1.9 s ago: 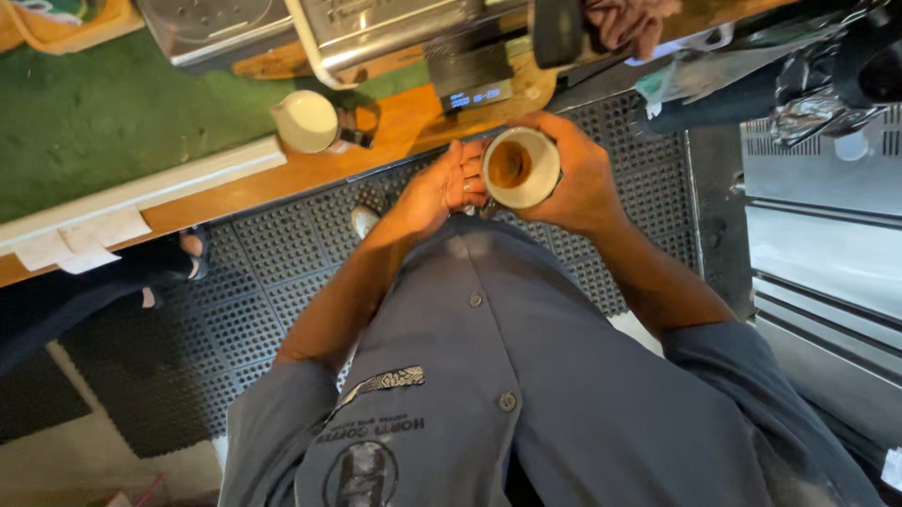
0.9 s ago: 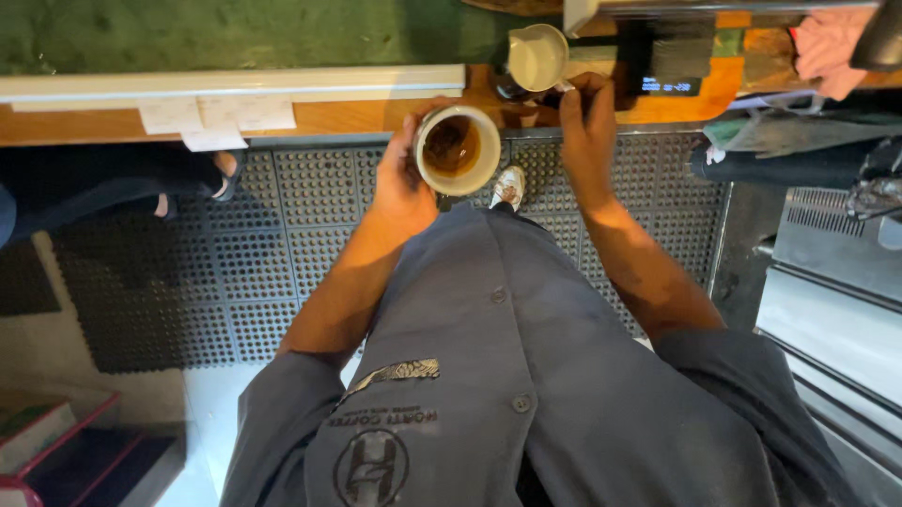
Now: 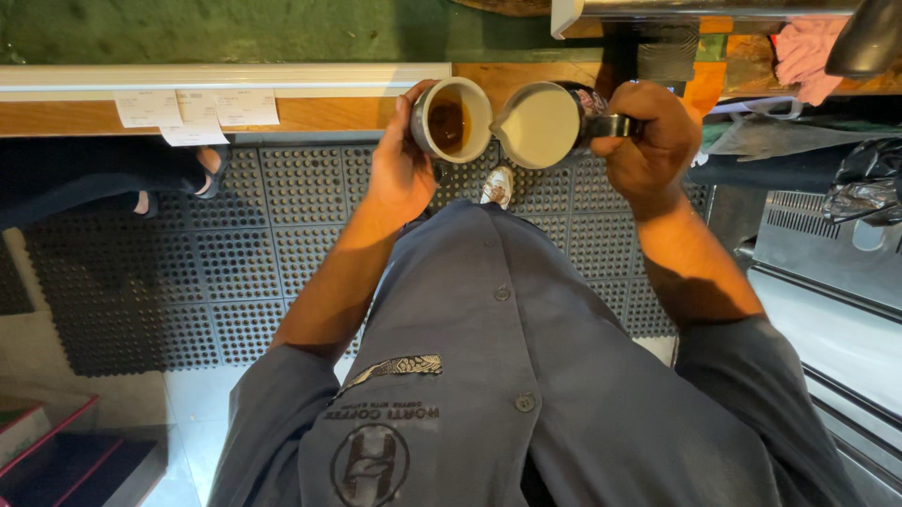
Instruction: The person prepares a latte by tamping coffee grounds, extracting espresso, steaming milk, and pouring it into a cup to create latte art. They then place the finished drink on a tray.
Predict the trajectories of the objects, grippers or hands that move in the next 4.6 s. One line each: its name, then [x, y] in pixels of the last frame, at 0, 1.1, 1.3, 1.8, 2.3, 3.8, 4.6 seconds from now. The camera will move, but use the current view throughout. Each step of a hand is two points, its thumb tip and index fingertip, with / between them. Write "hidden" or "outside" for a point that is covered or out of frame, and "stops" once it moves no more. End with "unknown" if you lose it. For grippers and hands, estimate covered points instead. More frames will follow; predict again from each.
gray coffee cup: [451, 121] [433, 116] [416, 123] [444, 128] [478, 131] [434, 132] [434, 133]
black milk pitcher with stickers: [552, 124] [525, 70] [516, 64] [514, 49] [514, 49] [514, 49] [588, 118]
left hand: [397, 101]/[436, 84] [386, 96]/[434, 92] [367, 104]/[411, 101] [391, 99]/[445, 98] [425, 111]/[476, 107] [379, 107]/[435, 101] [369, 123]/[410, 87]
right hand: [591, 145]/[612, 115] [585, 95]/[582, 85] [559, 93]/[559, 91] [548, 103]/[584, 77] [471, 187]/[486, 78] [544, 94]/[570, 69] [666, 154]/[679, 100]

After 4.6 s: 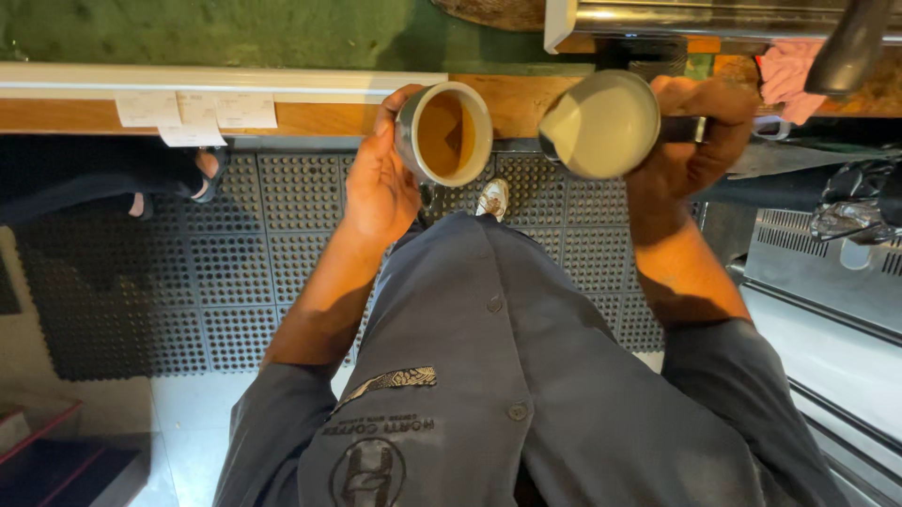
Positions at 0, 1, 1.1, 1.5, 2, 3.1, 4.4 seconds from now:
gray coffee cup: [443, 135] [472, 142] [472, 144] [475, 148] [479, 151] [487, 149] [495, 144]
black milk pitcher with stickers: [602, 125] [565, 148] [565, 143] [576, 164] [594, 163] [607, 163] [609, 165]
left hand: [379, 123]/[420, 88] [414, 130]/[445, 92] [417, 132]/[446, 93] [415, 124]/[459, 102] [417, 125]/[469, 105] [426, 127]/[475, 100] [431, 119]/[483, 97]
right hand: [675, 163]/[686, 111] [584, 180]/[641, 128] [577, 175]/[634, 126] [596, 198]/[648, 146] [606, 202]/[666, 146] [616, 203]/[681, 144] [622, 189]/[666, 149]

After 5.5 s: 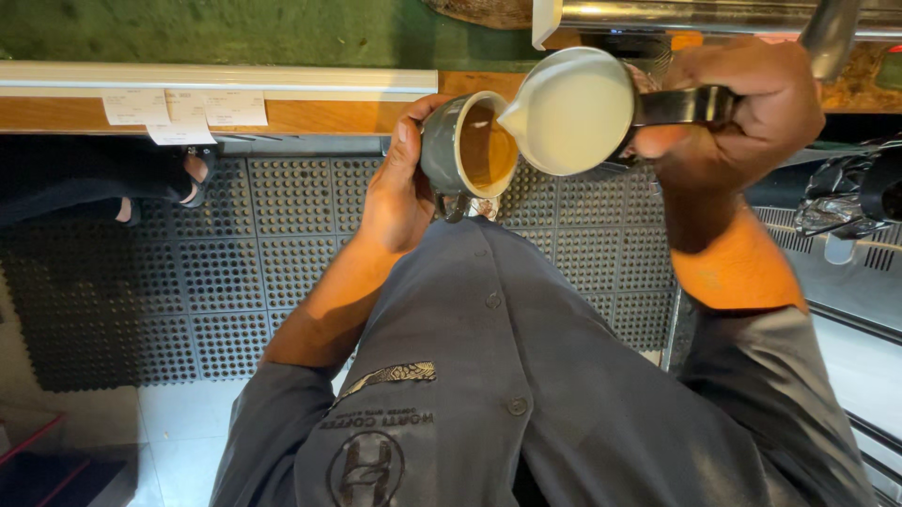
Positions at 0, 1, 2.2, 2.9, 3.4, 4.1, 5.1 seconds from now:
gray coffee cup: [468, 145] [465, 138] [461, 137] [461, 131] [461, 129] [460, 126] [458, 122]
black milk pitcher with stickers: [578, 113] [565, 138] [546, 138] [561, 129] [543, 128] [561, 125] [562, 121]
left hand: [397, 122]/[451, 99] [389, 121]/[449, 98] [392, 117]/[451, 88] [386, 109]/[446, 83] [392, 115]/[451, 87] [386, 109]/[444, 85] [387, 102]/[451, 108]
right hand: [637, 154]/[685, 75] [584, 156]/[643, 116] [564, 175]/[617, 112] [585, 162]/[643, 107] [554, 164]/[612, 105] [596, 155]/[656, 99] [594, 140]/[661, 90]

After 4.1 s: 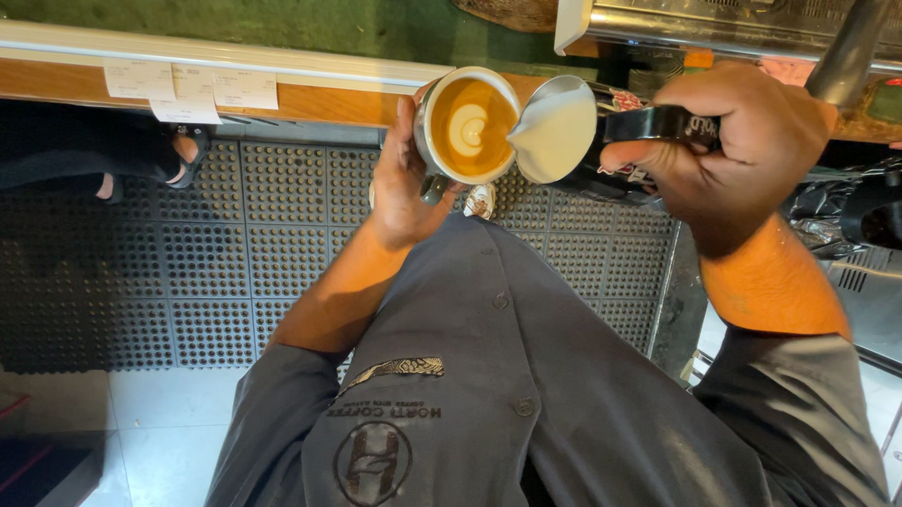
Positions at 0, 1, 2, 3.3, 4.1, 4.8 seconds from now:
gray coffee cup: [468, 127] [467, 122] [470, 126] [482, 134] [449, 129] [441, 124]
black milk pitcher with stickers: [572, 132] [575, 128] [578, 130] [558, 125] [571, 80] [526, 55]
left hand: [396, 103]/[455, 84] [398, 97]/[461, 107] [403, 104]/[456, 107] [428, 113]/[475, 107] [389, 111]/[449, 97] [380, 105]/[452, 95]
right hand: [605, 163]/[665, 114] [604, 149]/[670, 105] [600, 171]/[661, 107] [578, 159]/[630, 90] [644, 119]/[622, 113] [559, 97]/[550, 95]

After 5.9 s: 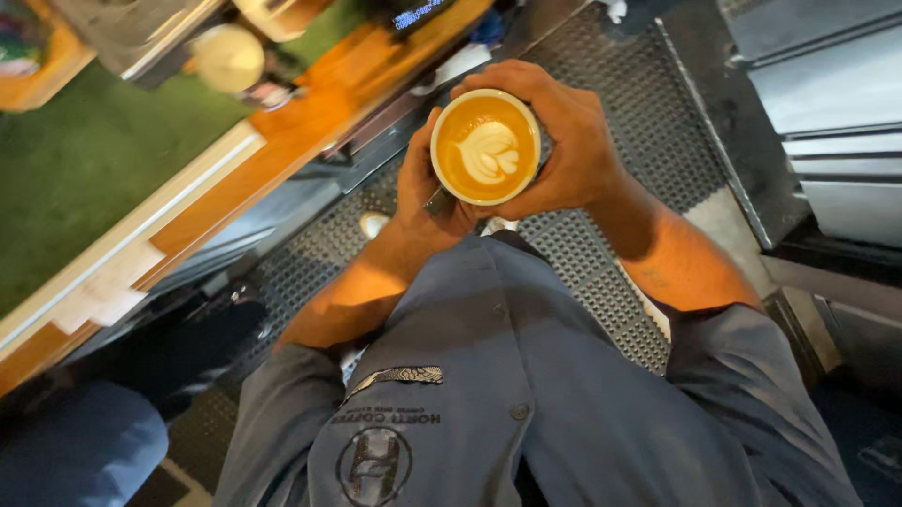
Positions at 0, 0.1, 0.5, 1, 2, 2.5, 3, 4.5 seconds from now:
gray coffee cup: [485, 148] [564, 118] outside outside hidden hidden hidden hidden
left hand: [430, 112]/[496, 106] [502, 88]/[570, 80] [697, 16]/[727, 36] [684, 16]/[686, 17] outside outside outside [640, 162]/[617, 172]
right hand: [476, 200]/[479, 80] [547, 169]/[584, 38] [845, 58]/outside outside unknown

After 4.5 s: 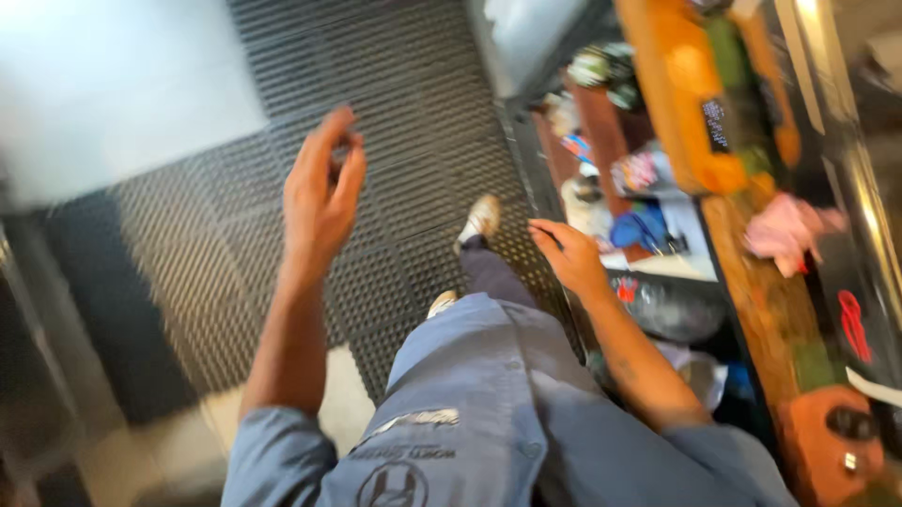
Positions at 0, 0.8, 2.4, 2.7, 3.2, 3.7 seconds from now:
left hand: [362, 165]/[339, 123] outside outside outside outside outside
right hand: [540, 237]/[538, 222] outside outside outside outside outside

